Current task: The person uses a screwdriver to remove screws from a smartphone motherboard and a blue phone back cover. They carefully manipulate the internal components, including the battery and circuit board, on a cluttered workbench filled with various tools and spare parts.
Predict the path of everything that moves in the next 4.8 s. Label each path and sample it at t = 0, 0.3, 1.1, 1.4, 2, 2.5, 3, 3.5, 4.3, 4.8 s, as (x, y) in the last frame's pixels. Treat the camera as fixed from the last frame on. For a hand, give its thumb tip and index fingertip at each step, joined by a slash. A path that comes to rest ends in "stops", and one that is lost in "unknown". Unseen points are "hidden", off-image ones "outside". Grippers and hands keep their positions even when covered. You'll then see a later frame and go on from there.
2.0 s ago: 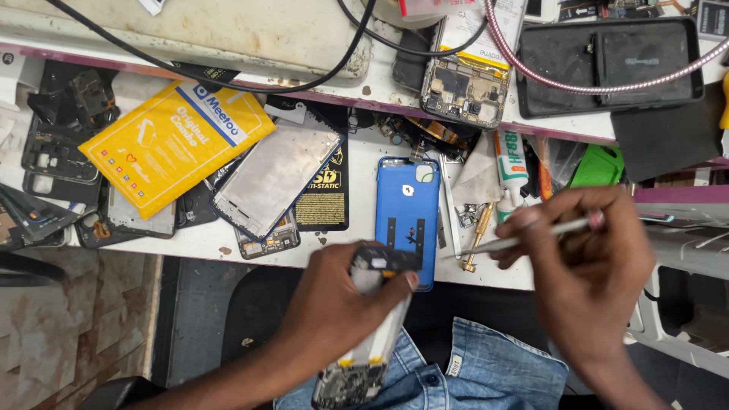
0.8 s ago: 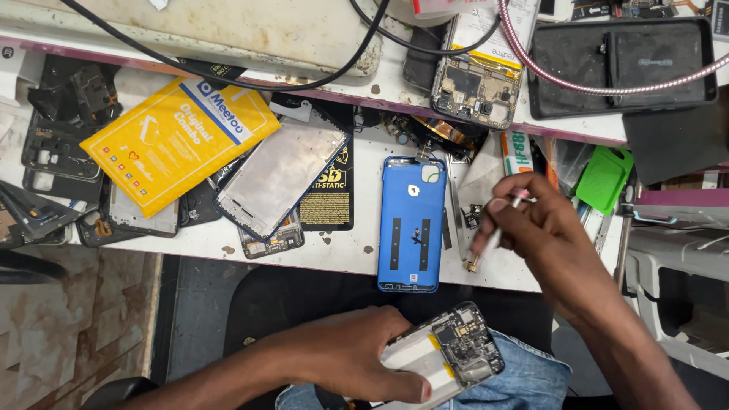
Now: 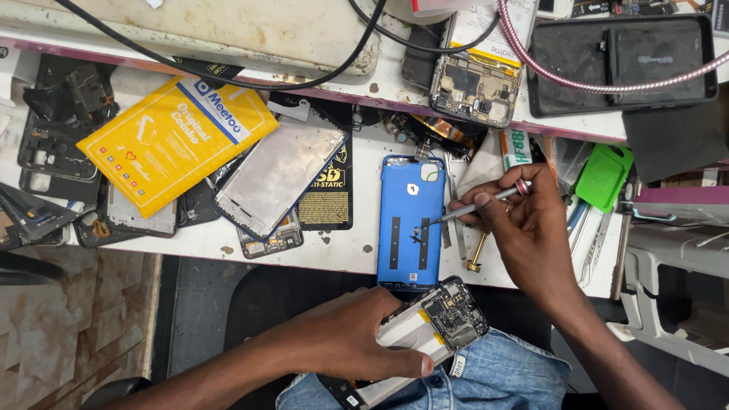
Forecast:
opened smartphone chassis with motherboard: (406, 344) (405, 341) (409, 355) (409, 353) (408, 342) (408, 342) (405, 330) (404, 330) (414, 267) (420, 258)
silver screwdriver with pink cap: (476, 206) (475, 207) hidden hidden (444, 223) (439, 229) (454, 218) (471, 242) (507, 294) (468, 313)
left hand: (423, 374)/(394, 360) (425, 371)/(400, 354) (424, 389)/(392, 369) (426, 388)/(396, 365) (426, 375)/(399, 357) (424, 374)/(394, 358) (425, 354)/(392, 336) (424, 353)/(390, 339) (419, 270)/(423, 258) (423, 276)/(435, 261)
right hand: (485, 197)/(500, 185) (483, 197)/(497, 186) (437, 243)/(419, 224) (435, 234)/(426, 222) (445, 232)/(443, 215) (439, 235)/(436, 223) (452, 226)/(446, 212) (440, 237)/(431, 222) (470, 258)/(466, 261) (418, 266)/(413, 263)

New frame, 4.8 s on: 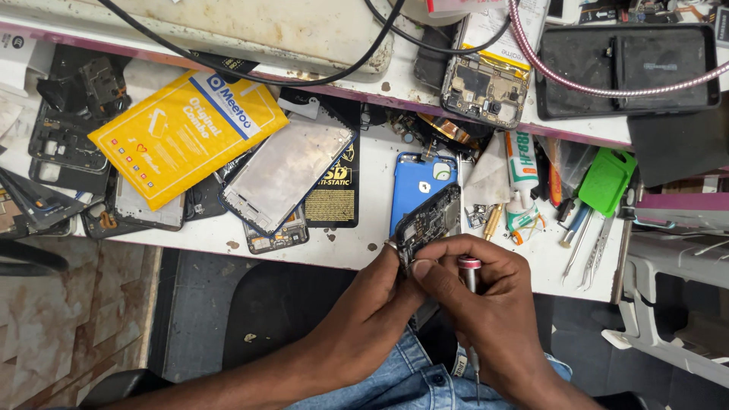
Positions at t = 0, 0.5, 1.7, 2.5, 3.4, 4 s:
opened smartphone chassis with motherboard: (426, 257) (424, 254) (429, 257) (430, 259) (436, 263) (433, 289)
silver screwdriver with pink cap: (473, 313) (466, 313) (480, 318) (478, 321) (482, 318) (517, 306)
left hand: (429, 276)/(440, 261) (423, 284)/(439, 246) (431, 283)/(439, 256) (426, 285)/(428, 243) (422, 290)/(426, 258) (405, 267)/(423, 279)
right hand: (423, 266)/(418, 263) (418, 270)/(419, 272) (423, 272)/(437, 284) (424, 275)/(444, 288) (425, 274)/(444, 291) (461, 270)/(471, 271)

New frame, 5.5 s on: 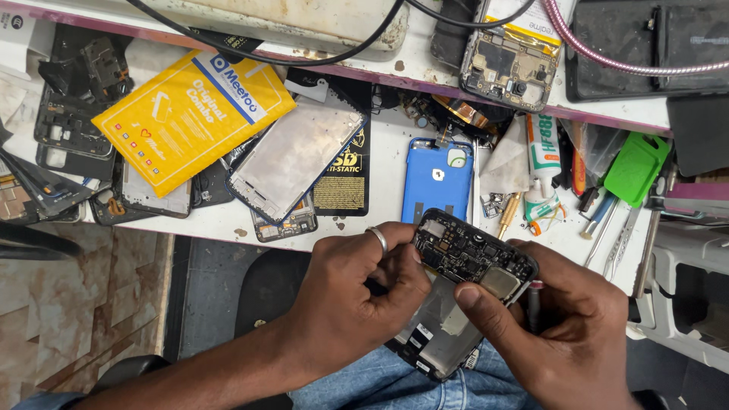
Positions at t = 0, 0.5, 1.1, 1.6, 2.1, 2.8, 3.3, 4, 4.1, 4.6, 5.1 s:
opened smartphone chassis with motherboard: (456, 296) (446, 290) (374, 238) (380, 246) (377, 246) (389, 248) (424, 243) (439, 244) (439, 244) (438, 244) (441, 250)
silver screwdriver with pink cap: (533, 313) (531, 292) hidden hidden hidden hidden (510, 276) (492, 283) (491, 283) (488, 287) (484, 288)
left hand: (421, 264)/(421, 248) (417, 243)/(427, 249) (318, 188)/(339, 187) (330, 196)/(348, 197) (322, 199)/(341, 198) (350, 206)/(363, 204) (390, 238)/(389, 226) (411, 257)/(416, 259) stops
right hand: (471, 294)/(476, 261) (470, 266)/(473, 253) (448, 239)/(439, 223) (448, 234)/(437, 219) (453, 225)/(444, 213) (446, 223)/(447, 218) (462, 251)/(454, 238) (441, 259)/(434, 243) (442, 259)/(435, 244) (437, 262)/(433, 245) (438, 266)/(428, 251)

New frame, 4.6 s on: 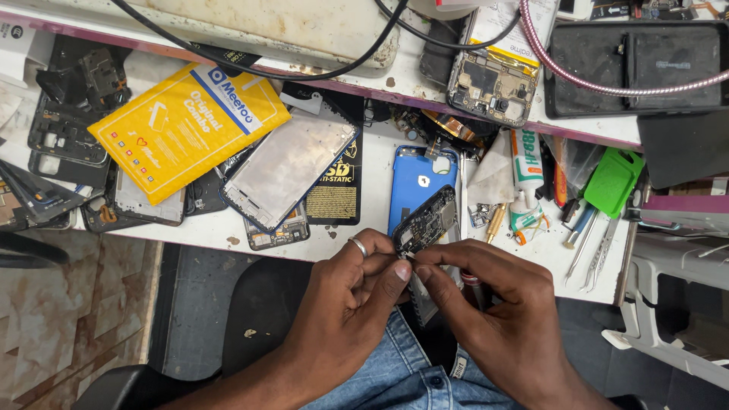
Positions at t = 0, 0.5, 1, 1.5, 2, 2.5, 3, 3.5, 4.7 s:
opened smartphone chassis with motherboard: (428, 255) (431, 261) (433, 274) (431, 305) (436, 299) (434, 301) (456, 310) (455, 315) (451, 315)
silver screwdriver with pink cap: (477, 296) (473, 297) (470, 301) (481, 291) (491, 281) (490, 280) hidden hidden hidden
left hand: (405, 266)/(408, 273) (405, 268)/(410, 272) (401, 266)/(406, 264) (406, 274)/(420, 264) (414, 280)/(426, 263) (412, 278)/(423, 258) (417, 282)/(429, 274) (418, 283)/(420, 282) (414, 282)/(421, 286)
right hand: (427, 273)/(424, 256) (429, 276)/(419, 262) (423, 284)/(411, 263) (422, 283)/(417, 256) (429, 281)/(427, 252) (431, 286)/(429, 255) (456, 257)/(450, 241) (453, 269)/(446, 254) (452, 270)/(446, 256)

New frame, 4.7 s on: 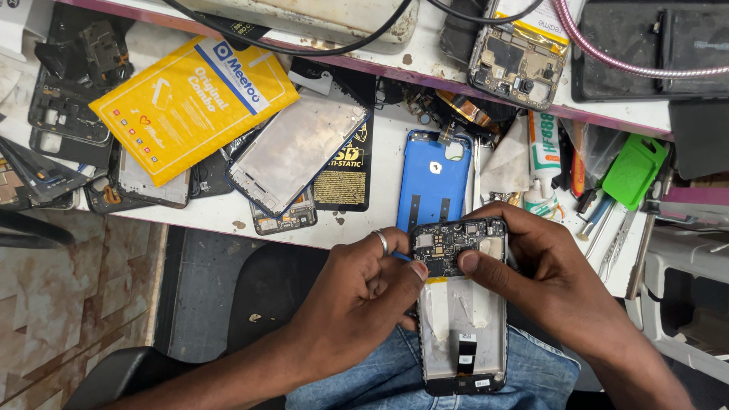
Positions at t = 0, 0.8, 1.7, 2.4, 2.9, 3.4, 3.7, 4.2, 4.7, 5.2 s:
opened smartphone chassis with motherboard: (461, 306) (463, 316) (462, 315) (457, 318) (458, 317) (455, 319) (455, 319) (456, 315) stops
silver screwdriver with pink cap: hidden hidden hidden hidden hidden hidden hidden hidden (583, 266) (528, 281)
left hand: (424, 272)/(431, 276) (421, 273)/(429, 275) (420, 271)/(428, 268) (424, 265)/(431, 274) (424, 264)/(430, 272) (426, 267)/(432, 269) (424, 263)/(435, 265) (419, 261)/(431, 257) (417, 254)/(425, 263) (421, 257)/(427, 264)
right hand: (463, 260)/(457, 245) (459, 260)/(449, 252) (458, 255)/(454, 249) (456, 260)/(453, 256) (458, 257)/(456, 257) (455, 259)/(447, 252) (454, 260)/(449, 255) (462, 248)/(461, 248) (643, 211)/(630, 215) (510, 270)/(582, 260)

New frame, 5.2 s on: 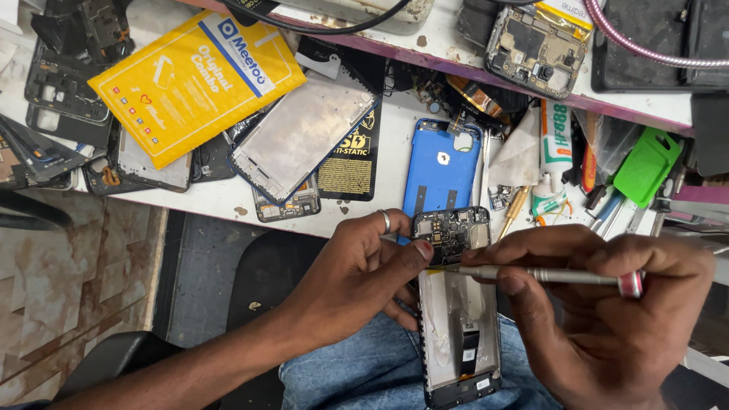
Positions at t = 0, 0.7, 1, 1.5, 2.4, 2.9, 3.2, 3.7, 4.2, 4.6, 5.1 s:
silver screwdriver with pink cap: (541, 276) (540, 280) (534, 292) (535, 290) (495, 282) (502, 260) (506, 259) (494, 263) (497, 259) (514, 254) (518, 250)
right hand: (522, 264)/(600, 255) (513, 270)/(598, 260) (505, 285)/(587, 273) (507, 285)/(587, 270) (462, 281)/(514, 257) (476, 269)/(503, 238) (471, 264)/(509, 222) (498, 295)/(490, 247) (503, 289)/(498, 227) (495, 264)/(527, 211) (500, 259)/(532, 202)

